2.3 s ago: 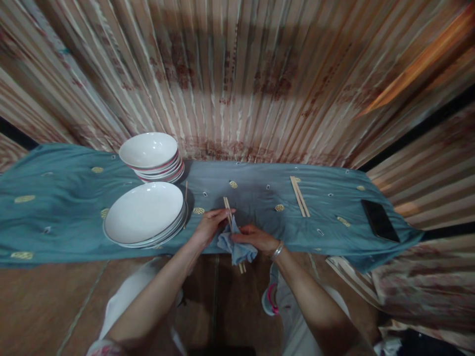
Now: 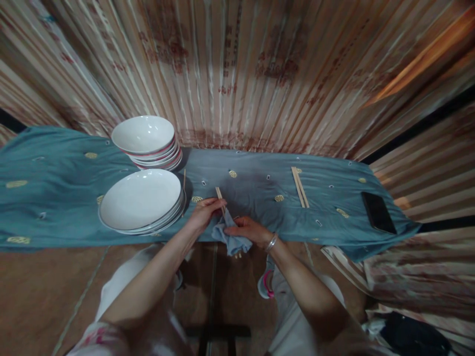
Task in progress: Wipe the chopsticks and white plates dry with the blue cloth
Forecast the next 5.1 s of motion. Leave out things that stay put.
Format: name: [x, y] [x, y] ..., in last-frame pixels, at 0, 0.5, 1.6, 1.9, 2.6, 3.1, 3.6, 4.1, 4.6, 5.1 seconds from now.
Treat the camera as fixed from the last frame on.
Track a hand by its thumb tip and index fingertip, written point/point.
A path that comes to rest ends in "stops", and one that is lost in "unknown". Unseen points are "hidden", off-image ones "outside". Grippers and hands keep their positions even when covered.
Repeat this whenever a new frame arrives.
blue cloth: [232, 237] [236, 242] [235, 241] [237, 240] [236, 232] [249, 245] [261, 202] [261, 197] stops
pair of wooden chopsticks: [228, 222] [227, 219] [226, 217] [229, 218] [229, 216] [224, 207] [238, 220] [237, 213] [237, 215] [236, 211]
left hand: [228, 202]/[226, 204] [226, 200]/[226, 200] [224, 199]/[219, 204] [228, 203]/[225, 204] [227, 200]/[225, 202] [219, 192]/[216, 193] [235, 202]/[233, 203] [235, 198]/[232, 199] stops
right hand: [225, 231]/[227, 236] [227, 237]/[229, 241] [226, 236]/[229, 241] [228, 235]/[230, 238] [228, 227]/[228, 232] [239, 246]/[244, 247] [262, 199]/[261, 194] [237, 212]/[235, 220] [236, 213]/[234, 220] [236, 216]/[235, 215]

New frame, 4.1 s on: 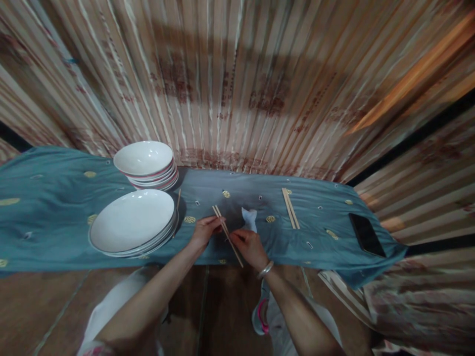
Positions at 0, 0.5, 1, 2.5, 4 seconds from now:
pair of wooden chopsticks: [228, 235] [228, 238] [227, 233] [295, 205] [293, 208]
left hand: [227, 219]/[225, 220] [226, 220]/[225, 220] [225, 219]/[224, 219] [234, 235]/[237, 230] [210, 231]/[216, 221]
right hand: [229, 234]/[227, 242] [228, 235]/[226, 242] [228, 238]/[228, 237] [295, 208]/[295, 209] [253, 216]/[251, 214]

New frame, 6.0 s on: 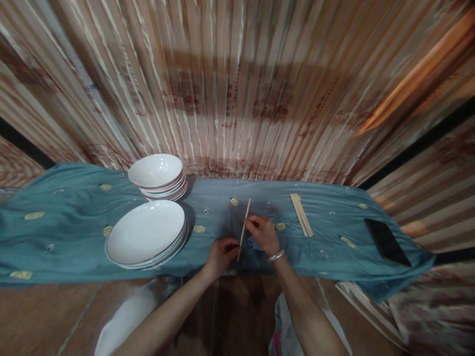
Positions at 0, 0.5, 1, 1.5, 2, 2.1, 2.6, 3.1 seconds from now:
blue cloth: [256, 240] [261, 229] [267, 220] [262, 218] [251, 228] [251, 230] [247, 222] [248, 222]
single wooden chopstick: [243, 229] [246, 215] [242, 209] [234, 205] [242, 208] [239, 208] [250, 207] [246, 204]
left hand: [244, 248]/[242, 249] [249, 232]/[245, 233] [246, 227]/[243, 227] [240, 222]/[237, 224] [245, 226]/[243, 229] [242, 227]/[241, 228] [245, 233]/[243, 236] [239, 226]/[240, 229]
right hand: [246, 221]/[244, 227] [261, 228]/[263, 223] [272, 218]/[268, 225] [263, 218]/[258, 221] [247, 223]/[237, 229] [242, 225]/[237, 230] [250, 216]/[242, 222] [252, 218]/[244, 225]

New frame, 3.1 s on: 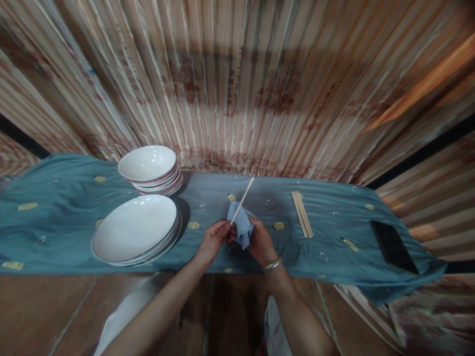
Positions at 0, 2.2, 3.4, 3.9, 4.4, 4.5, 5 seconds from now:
blue cloth: [240, 223] [242, 217] [256, 217] [270, 213] [243, 225] [236, 228] [244, 223]
single wooden chopstick: [241, 203] [236, 207] [255, 227] [255, 231] [253, 221] [248, 218] [253, 219]
left hand: [233, 225]/[234, 227] [233, 227]/[233, 232] [243, 241]/[240, 247] [243, 245]/[237, 250] [239, 241]/[239, 249] [238, 239]/[237, 248] [238, 243]/[234, 247]
right hand: [248, 217]/[239, 224] [243, 228]/[240, 232] [256, 217]/[256, 222] [273, 211]/[270, 214] unknown

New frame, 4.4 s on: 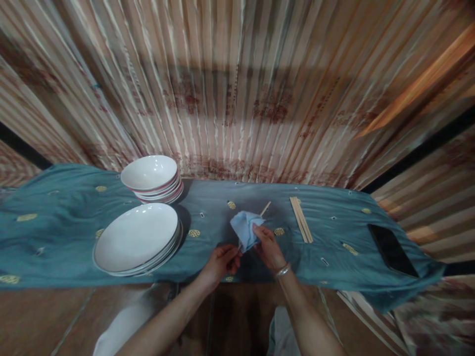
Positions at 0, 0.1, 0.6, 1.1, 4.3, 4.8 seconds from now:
blue cloth: [243, 231] [237, 234] [245, 229] hidden [231, 235] [254, 223]
left hand: [241, 247]/[241, 256] [239, 245]/[238, 255] [239, 249]/[236, 254] [234, 248]/[232, 257] [231, 244]/[230, 252] [234, 249]/[230, 254]

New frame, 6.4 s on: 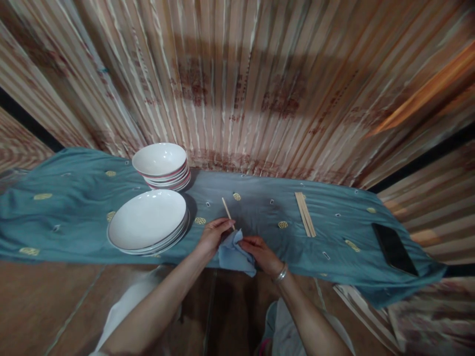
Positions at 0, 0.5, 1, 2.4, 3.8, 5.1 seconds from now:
blue cloth: [236, 254] [244, 266] [255, 235] [254, 226] [254, 226] [244, 227]
single wooden chopstick: [234, 228] [228, 226] [235, 233] [299, 209] hidden hidden
left hand: [237, 222]/[234, 222] [225, 214]/[223, 214] [237, 224]/[235, 223] [249, 227]/[248, 226] [239, 231]/[239, 228] [226, 246]/[232, 244]
right hand: [239, 243]/[236, 250] [245, 255]/[243, 263] [257, 229]/[252, 233] [303, 220]/[298, 223] [300, 217]/[307, 223] [250, 221]/[250, 216]

